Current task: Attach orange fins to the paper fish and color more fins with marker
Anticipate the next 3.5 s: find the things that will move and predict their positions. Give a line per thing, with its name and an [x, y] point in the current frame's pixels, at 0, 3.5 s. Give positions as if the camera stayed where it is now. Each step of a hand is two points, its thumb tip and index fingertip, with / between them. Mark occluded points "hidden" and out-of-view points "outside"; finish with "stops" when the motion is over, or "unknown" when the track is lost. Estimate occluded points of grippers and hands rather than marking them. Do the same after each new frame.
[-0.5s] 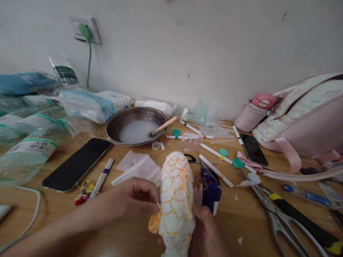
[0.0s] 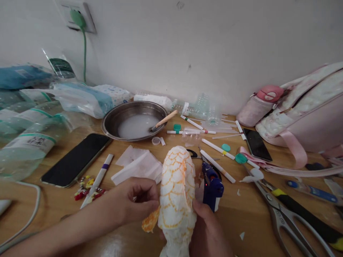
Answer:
white paper fish with orange scales: [177, 200] [163, 226]
left hand: [163, 205]/[147, 211] [156, 209]/[171, 199]
right hand: [189, 196]/[174, 191] [219, 203]/[226, 230]

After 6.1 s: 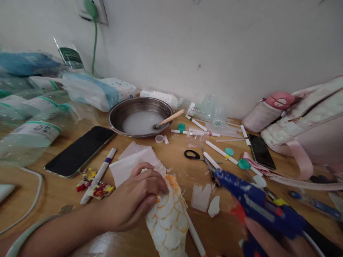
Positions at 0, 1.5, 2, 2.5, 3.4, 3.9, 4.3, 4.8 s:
white paper fish with orange scales: [168, 218] [160, 227] [159, 228] [151, 228] [185, 205] stops
blue hot glue gun: [258, 209] [219, 192] [220, 185] stops
orange paper fin: hidden [143, 207] [142, 208] [132, 203] [151, 205] [157, 219] [157, 224] [149, 236]
left hand: [158, 194]/[159, 203] [138, 207]/[142, 213] [139, 208]/[143, 214] [129, 204]/[131, 206] [158, 184]/[150, 200] [168, 196]/[155, 213] [174, 205]/[157, 215] [172, 216]/[152, 222]
right hand: [239, 211]/[234, 199] [209, 194]/[212, 204] unknown

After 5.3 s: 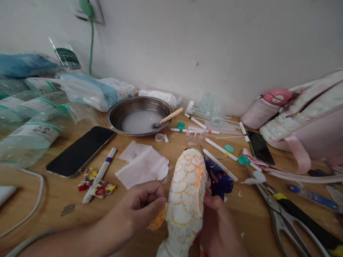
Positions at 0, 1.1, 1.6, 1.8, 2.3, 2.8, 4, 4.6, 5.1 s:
white paper fish with orange scales: [186, 199] [186, 197] [187, 198] [187, 198] [187, 197] [186, 200] [191, 197] [190, 193] [180, 193]
blue hot glue gun: [220, 180] [220, 180] [220, 180] [220, 180] [220, 180] [220, 180] [219, 183] [235, 176] [232, 188]
orange paper fin: hidden [159, 216] [159, 209] [160, 209] [160, 212] [158, 214] [204, 208] [198, 208] [161, 217]
right hand: [202, 198]/[195, 182] [200, 199]/[193, 180] [203, 196]/[197, 180] [204, 197]/[198, 180] [202, 198]/[197, 182] [202, 198]/[197, 182] [210, 189]/[214, 190] [225, 178]/[217, 181] [228, 191]/[208, 188]

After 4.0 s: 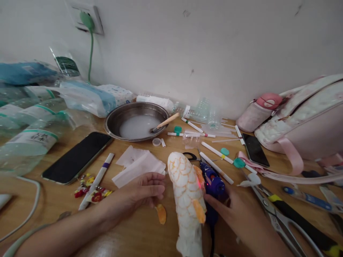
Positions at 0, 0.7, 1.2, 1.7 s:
white paper fish with orange scales: [186, 200] [185, 196] [174, 197] [168, 199]
blue hot glue gun: [214, 186] [229, 178] [225, 190] [233, 191]
orange paper fin: [199, 211] [193, 212] [156, 221] [144, 223]
left hand: [168, 188]/[167, 180] [163, 181]/[169, 177] [166, 181]/[173, 176] [164, 187]/[175, 180]
right hand: [205, 192]/[210, 193] [219, 181]/[212, 184] [221, 193]/[202, 191] [228, 193]/[214, 191]

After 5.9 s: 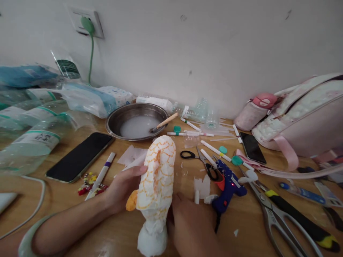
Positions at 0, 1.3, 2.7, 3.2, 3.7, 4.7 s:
orange paper fin: [132, 201] [138, 206] stops
orange paper fin: hidden [186, 198] [180, 199] [180, 199] [180, 199] [180, 202]
left hand: [148, 170]/[163, 164] [156, 173]/[166, 162] [158, 172]/[166, 162] stops
right hand: [173, 213]/[167, 209] [184, 194]/[185, 193] [179, 195]/[183, 200] [179, 194]/[182, 199] [182, 189]/[181, 194] [179, 196]/[179, 196]

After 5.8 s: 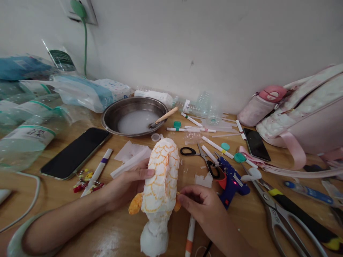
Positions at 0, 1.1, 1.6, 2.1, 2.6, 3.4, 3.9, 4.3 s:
white paper fish with orange scales: [160, 191] [161, 191] [161, 191] [162, 191] [160, 189] [163, 183] [157, 167] [155, 164]
orange paper fin: [136, 204] [137, 204] [137, 205] [137, 205] [136, 203] [149, 211] [161, 198] [166, 196]
orange paper fin: [177, 203] [179, 203] [180, 203] [180, 201] [179, 201] [187, 184] [184, 160] [180, 157]
left hand: [158, 173]/[166, 164] [159, 172]/[168, 165] [160, 172]/[167, 165] [158, 173]/[167, 163] [152, 173]/[165, 162] [150, 176]/[161, 164] [143, 171]/[158, 146] [149, 171]/[158, 152]
right hand: [177, 197]/[177, 203] [178, 193]/[176, 197] [179, 191]/[175, 202] [184, 188]/[183, 203] [203, 178]/[211, 195] [211, 173]/[208, 174] [226, 166]/[231, 188] [213, 175]/[208, 178]

